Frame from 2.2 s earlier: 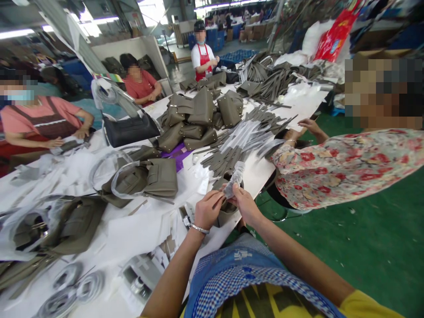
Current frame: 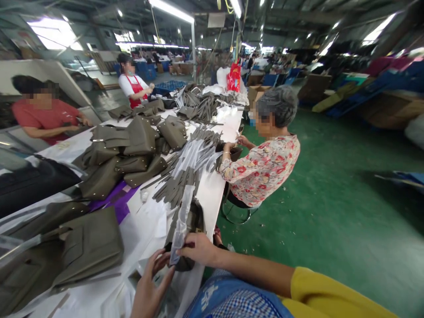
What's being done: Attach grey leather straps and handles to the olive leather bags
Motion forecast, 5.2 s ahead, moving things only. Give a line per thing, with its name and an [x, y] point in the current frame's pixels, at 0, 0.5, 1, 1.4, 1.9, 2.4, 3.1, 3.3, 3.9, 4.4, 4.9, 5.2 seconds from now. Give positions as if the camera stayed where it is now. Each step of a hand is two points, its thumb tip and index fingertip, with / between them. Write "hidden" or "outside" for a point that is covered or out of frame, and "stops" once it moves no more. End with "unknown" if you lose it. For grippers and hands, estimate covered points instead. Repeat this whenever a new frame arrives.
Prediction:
olive leather bag with plastic-wrapped handle: [186, 231] [187, 234] [182, 232] [163, 236] [167, 234] [165, 238] [164, 238] [164, 237] [163, 239] [168, 240] [167, 238] [169, 236]
white thread snips: hidden hidden hidden hidden hidden hidden hidden hidden hidden hidden [174, 215] [190, 196]
left hand: [171, 269]/[167, 249] [178, 266]/[180, 255] [170, 241]/[175, 237] [157, 226]/[158, 226] [175, 232]/[176, 232] [183, 248]/[181, 243] [181, 249]/[178, 244] [180, 246]/[178, 244] [177, 248]/[175, 242] [178, 249]/[175, 244] [178, 246]/[177, 243] [180, 244]/[178, 241]
right hand: [178, 254]/[175, 252] [190, 254]/[183, 252] [195, 264]/[195, 236] [189, 227]/[185, 220] [182, 245]/[183, 242] [189, 248]/[186, 247] [185, 248]/[183, 249] [185, 247]/[184, 248] [182, 250]/[185, 248] [189, 218]/[188, 223] [175, 216]/[173, 211] [188, 205]/[187, 204]

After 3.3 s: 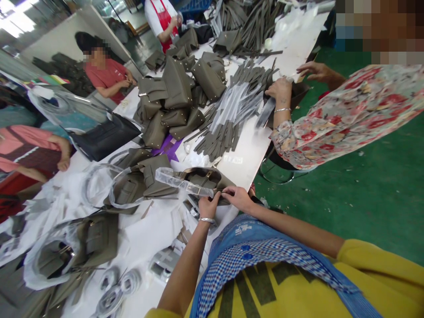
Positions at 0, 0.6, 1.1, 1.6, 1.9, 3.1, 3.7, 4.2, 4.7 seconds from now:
olive leather bag with plastic-wrapped handle: [205, 183] [204, 184] [210, 188] [212, 189] [215, 185] [213, 183] [218, 179] [38, 254] [6, 293]
white thread snips: hidden hidden hidden [213, 167] [229, 151] [224, 191] hidden hidden [219, 180]
left hand: [219, 193]/[217, 190] [216, 193]/[214, 188] [217, 194]/[215, 190] [218, 192]/[216, 189] [219, 191]/[217, 188] [219, 190]/[218, 188] [205, 186]/[206, 182] outside [136, 209]/[136, 208]
right hand: [223, 194]/[222, 195] [221, 195]/[223, 195] [227, 171]/[226, 176] [214, 168]/[212, 164] [227, 159]/[225, 158] [223, 194]/[222, 196] unknown

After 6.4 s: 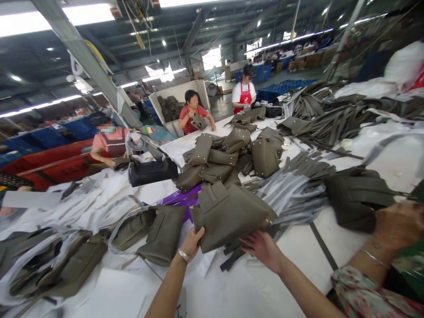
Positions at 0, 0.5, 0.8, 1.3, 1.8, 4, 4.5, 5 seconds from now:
olive leather bag with gold studs: [231, 215] outside outside outside outside outside stops
grey leather strap in plastic sleeve: hidden hidden hidden hidden hidden hidden [269, 222] [253, 252]
left hand: [205, 226]/[208, 220] [188, 271]/[197, 248] [208, 297]/[205, 272] outside/[184, 296] [201, 282]/[198, 266] outside/[216, 308] [233, 267]/[233, 253] [242, 273]/[241, 268]
right hand: [257, 224]/[245, 224] [238, 268]/[251, 248] [235, 307]/[238, 285] outside/[219, 317] unknown

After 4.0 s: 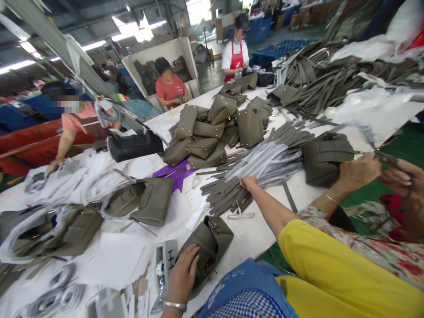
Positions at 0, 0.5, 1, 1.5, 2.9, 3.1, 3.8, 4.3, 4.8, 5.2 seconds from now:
grey leather strap in plastic sleeve: hidden [245, 183] [228, 206] [172, 250] [101, 278] [103, 277] [168, 277] [162, 280] [165, 287] [166, 294]
left hand: [197, 257]/[199, 247] [211, 217]/[212, 208] [218, 221]/[219, 219] [149, 263]/[151, 261] outside [85, 286]/[88, 287] [188, 254]/[189, 258] [180, 258]/[186, 246] [189, 260]/[190, 243] [201, 246]/[204, 242]

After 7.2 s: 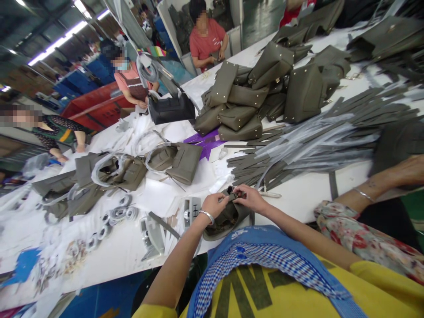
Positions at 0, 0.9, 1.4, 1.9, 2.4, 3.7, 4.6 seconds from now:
olive leather bag with gold studs: [226, 216] [223, 222] [222, 224] [223, 223] [223, 222] [232, 217] [230, 219]
grey leather strap in plastic sleeve: [191, 230] [186, 234] [181, 239] [181, 235] [182, 234] [180, 240] [180, 243]
left hand: [229, 197]/[227, 201] [234, 207]/[232, 208] [230, 208]/[228, 209] [234, 212]/[232, 215] [233, 210]/[230, 214] [238, 219]/[238, 210] [238, 219]/[234, 208]
right hand: [235, 201]/[234, 194] [236, 211]/[233, 206] [233, 213]/[232, 208] [236, 217]/[233, 211] [236, 216]/[234, 207] [263, 209]/[261, 210] [245, 214]/[246, 213]

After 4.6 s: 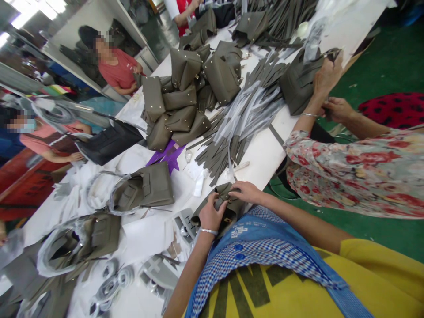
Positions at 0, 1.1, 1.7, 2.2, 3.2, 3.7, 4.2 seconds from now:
white thread snips: [241, 166] [241, 166] [241, 166] [237, 165] [232, 190] [228, 193] hidden
left hand: [226, 202]/[219, 195] [225, 200]/[220, 200] [223, 201]/[220, 201] [223, 201]/[220, 200] [224, 200]/[220, 199] [225, 202]/[222, 200] [211, 200]/[214, 203]
right hand: [230, 194]/[231, 193] [226, 194]/[230, 197] [226, 196]/[229, 198] [239, 170]/[236, 168] [228, 196]/[229, 196] [226, 199]/[227, 199] unknown

